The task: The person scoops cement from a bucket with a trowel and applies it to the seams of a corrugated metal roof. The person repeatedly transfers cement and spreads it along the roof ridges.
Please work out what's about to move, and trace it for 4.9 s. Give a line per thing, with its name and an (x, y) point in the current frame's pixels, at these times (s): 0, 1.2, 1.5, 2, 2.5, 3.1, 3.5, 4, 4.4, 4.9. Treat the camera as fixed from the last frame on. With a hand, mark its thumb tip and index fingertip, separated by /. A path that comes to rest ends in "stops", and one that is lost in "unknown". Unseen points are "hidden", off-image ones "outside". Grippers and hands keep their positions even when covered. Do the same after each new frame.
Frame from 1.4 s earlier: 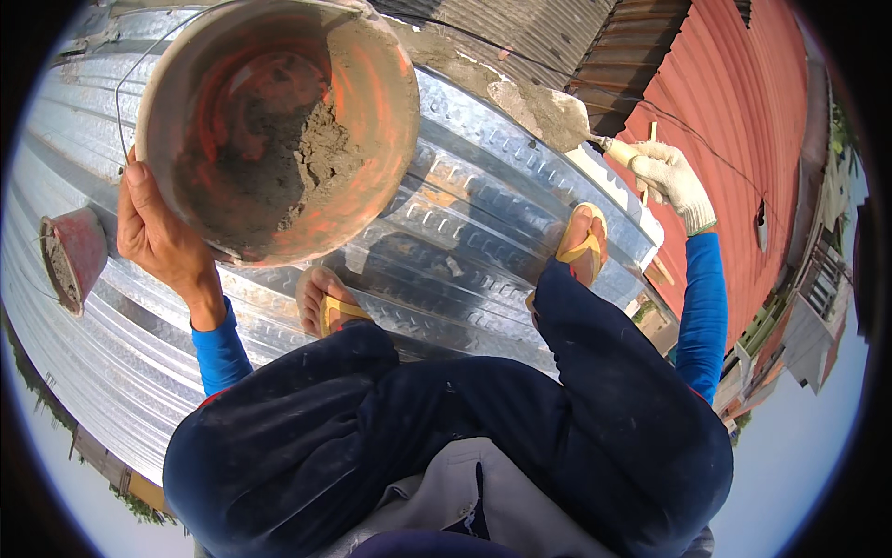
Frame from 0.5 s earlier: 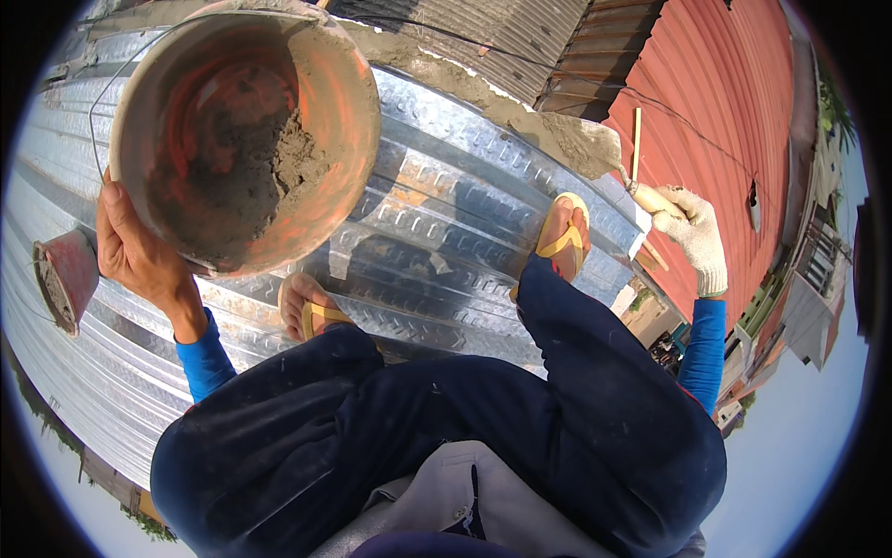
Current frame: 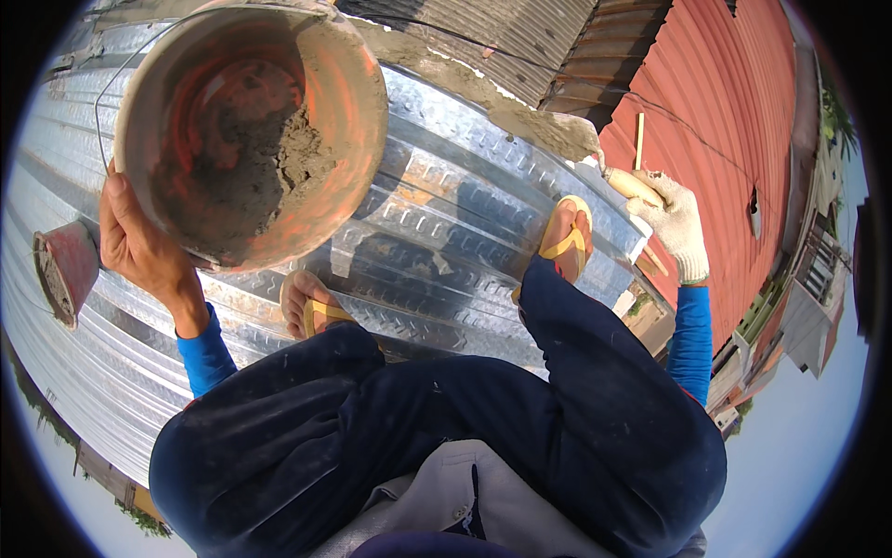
wooden-handled trowel: (585, 148) (601, 185) (587, 163) (576, 146) (567, 132) (563, 116) (543, 111) (527, 100) (504, 87) (581, 156)
right hand: (629, 207)/(635, 180) (653, 222)/(644, 218) (647, 208)/(637, 196) (636, 194)/(627, 177) (626, 172)/(616, 160) (625, 158)/(617, 143) (607, 155)/(600, 137) (590, 137)/(584, 124) (582, 94)/(566, 111) (643, 164)/(627, 184)

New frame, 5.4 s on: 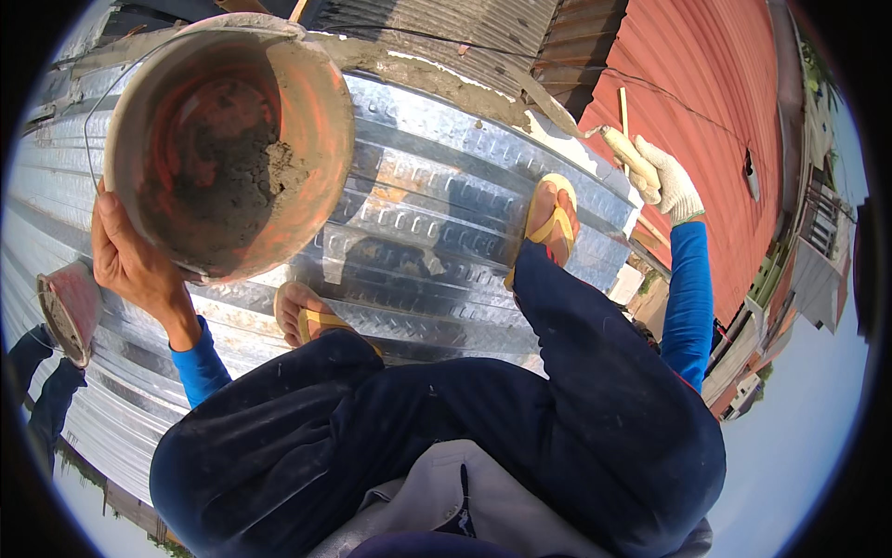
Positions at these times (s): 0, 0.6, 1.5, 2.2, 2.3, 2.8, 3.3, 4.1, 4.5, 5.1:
wooden-handled trowel: (570, 124) (578, 151) (600, 142) (560, 138) (555, 134) (604, 128) (571, 177) (577, 157) (561, 156) (522, 122)
right hand: (640, 138)/(623, 157) (645, 154)/(627, 175) (616, 217)/(634, 191) (563, 212)/(578, 166) (560, 206)/(574, 160) (604, 188)/(605, 178) (608, 224)/(600, 233) (621, 214)/(615, 212) (608, 201)/(604, 207) (583, 164)/(579, 168)

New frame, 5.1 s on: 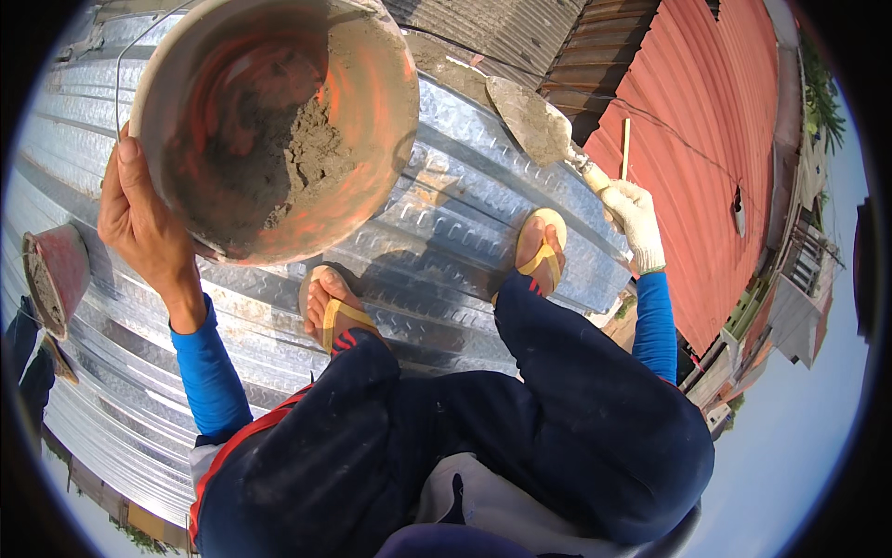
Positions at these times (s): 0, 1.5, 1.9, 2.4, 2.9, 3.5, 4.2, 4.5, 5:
orange cement bucket with wire handle: (275, 124) (284, 131) (292, 149) (316, 131) (262, 128) stops
wooden-handled trowel: (553, 144) (408, 125) (373, 194) (374, 219) (527, 130) (520, 100) (502, 93) (520, 100) (520, 109)
left hand: (125, 145)/(132, 122) (154, 144)/(162, 107) (170, 196)/(177, 143) (175, 189)/(181, 134) (116, 181)/(133, 149) (115, 196)/(131, 162) stops
right hand: (606, 191)/(601, 194) (508, 211)/(512, 159) (448, 248)/(453, 212) (456, 287)/(463, 245) (592, 221)/(590, 196) (551, 170)/(571, 142) (550, 150)/(558, 132) (569, 160)/(574, 147) (559, 175)/(575, 145)

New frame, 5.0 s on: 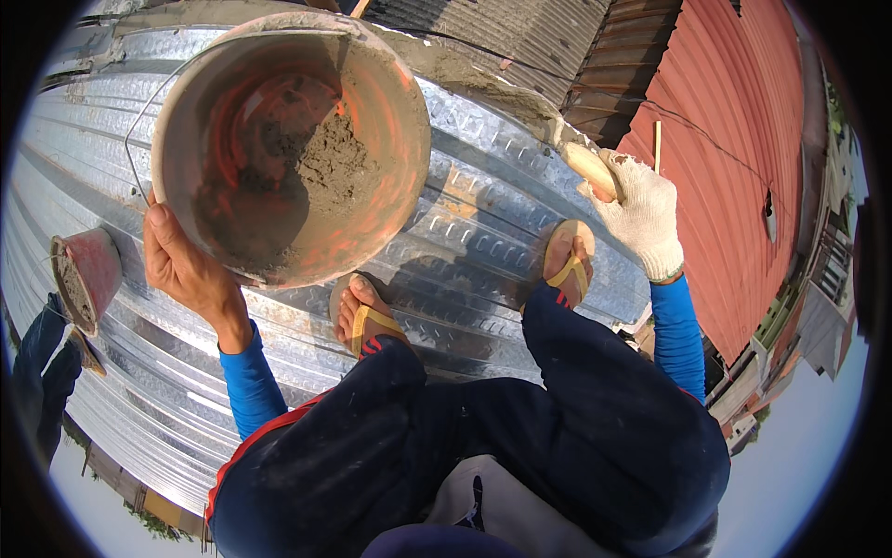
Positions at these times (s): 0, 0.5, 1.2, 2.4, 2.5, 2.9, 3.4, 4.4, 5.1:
orange cement bucket with wire handle: (290, 151) (290, 151) (290, 150) (287, 151) (288, 151) (291, 148) (290, 146) (286, 154) (275, 173)
wooden-handled trowel: (546, 120) (546, 110) (543, 103) (592, 154) (589, 139) (580, 140) (582, 137) (545, 124) (551, 140)
left hand: (150, 211)/(164, 178) (150, 211)/(162, 177) (151, 206)/(161, 175) (148, 209)/(159, 182) (146, 207)/(158, 179) (147, 199)/(154, 171) (147, 203)/(161, 174) (151, 212)/(166, 181) (151, 252)/(167, 218)
right hand: (586, 187)/(602, 156) (593, 169)/(599, 159) (605, 163)/(606, 153) (649, 193)/(648, 193) (650, 182)/(647, 183) (648, 138)/(634, 161) (652, 144)/(639, 166) (588, 184)/(602, 173) (612, 181)/(605, 192)

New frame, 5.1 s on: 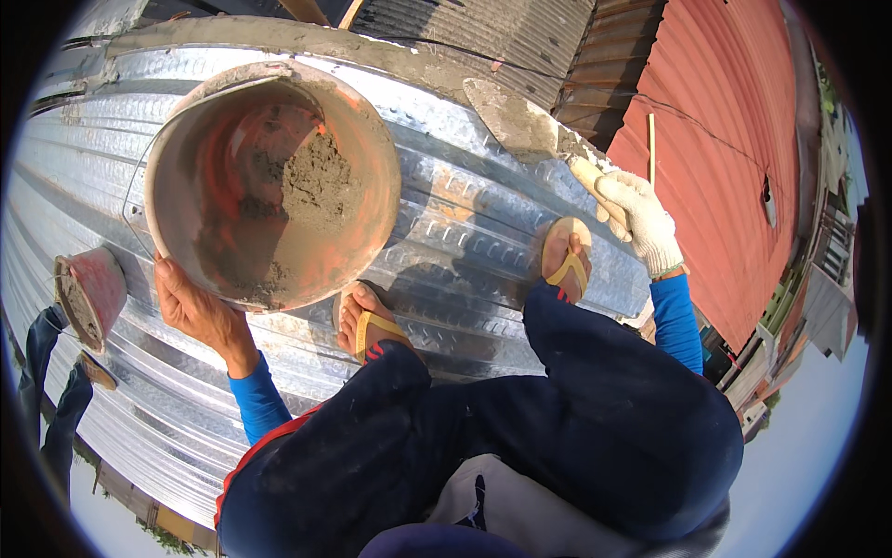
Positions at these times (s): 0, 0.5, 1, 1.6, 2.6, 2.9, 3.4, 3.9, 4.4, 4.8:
orange cement bucket with wire handle: (272, 187) (213, 278) (219, 273) (202, 229) (252, 319) (247, 322) (246, 294) (357, 236) (460, 249) (475, 263)
wooden-handled trowel: (541, 139) (506, 110) (638, 197) (527, 137) (521, 106) (518, 98) (601, 194) (612, 198) (546, 249) (536, 266)
left hand: (155, 269)/(169, 235) (168, 350)/(166, 330) (144, 318)/(163, 305) (118, 305)/(132, 285) (197, 410)/(200, 385) (197, 416)/(195, 390) (177, 396)/(179, 369) (232, 323)/(217, 271) (374, 281)/(344, 239) (409, 292)/(390, 260)
right hand: (603, 176)/(598, 188) (577, 132)/(563, 154) (686, 254)/(666, 264) (550, 189)/(557, 167) (561, 157)/(573, 129) (559, 146)/(565, 121) (630, 232)/(620, 238) (627, 262)/(631, 251) (597, 303)/(603, 273) (584, 330)/(590, 300)

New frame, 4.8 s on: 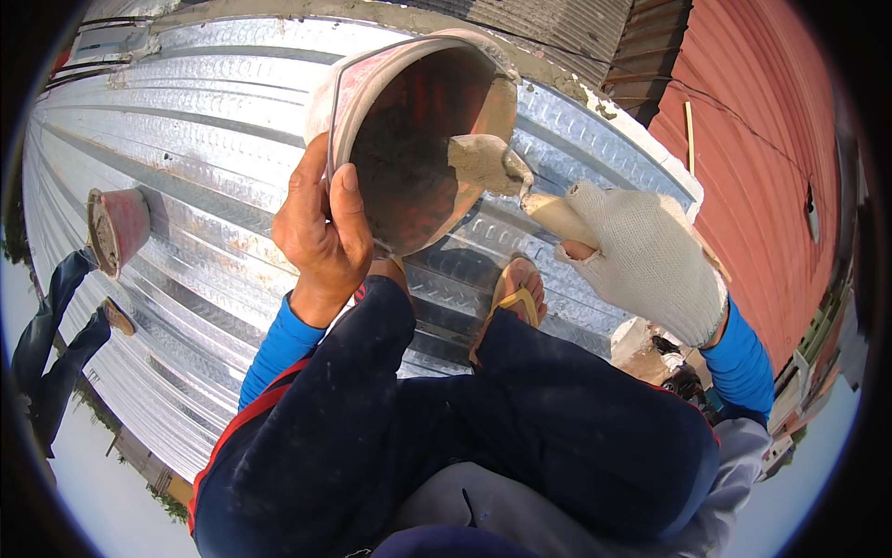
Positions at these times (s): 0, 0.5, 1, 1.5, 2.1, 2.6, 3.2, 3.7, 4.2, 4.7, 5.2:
orange cement bucket with wire handle: (415, 141) (408, 138) (410, 135) (423, 136) (406, 126) (374, 120) (365, 129) (373, 130) (374, 126) (399, 127) (396, 138)
wooden-handled trowel: (507, 173) (440, 199) (516, 149) (497, 180) (463, 187) (533, 166) (661, 142) (664, 158) (659, 148) (515, 124) (446, 168)
left hand: (343, 163)/(327, 130) (312, 173)/(297, 137) (342, 171)/(320, 136) (345, 169)/(325, 129) (300, 157)/(288, 125) (257, 151)/(255, 126) (241, 168)/(236, 142) (250, 164)/(242, 136) (251, 155)/(245, 129) (298, 144)/(288, 109) (289, 155)/(289, 117)
right hand: (571, 255)/(579, 220) (504, 262)/(512, 227) (570, 211)/(584, 184) (552, 256)/(560, 228) (532, 247)/(528, 193) (622, 239)/(610, 197) (688, 209)/(697, 181) (675, 220)/(692, 197) (673, 218)/(690, 193) (594, 211)/(605, 164) (521, 206)/(521, 169)

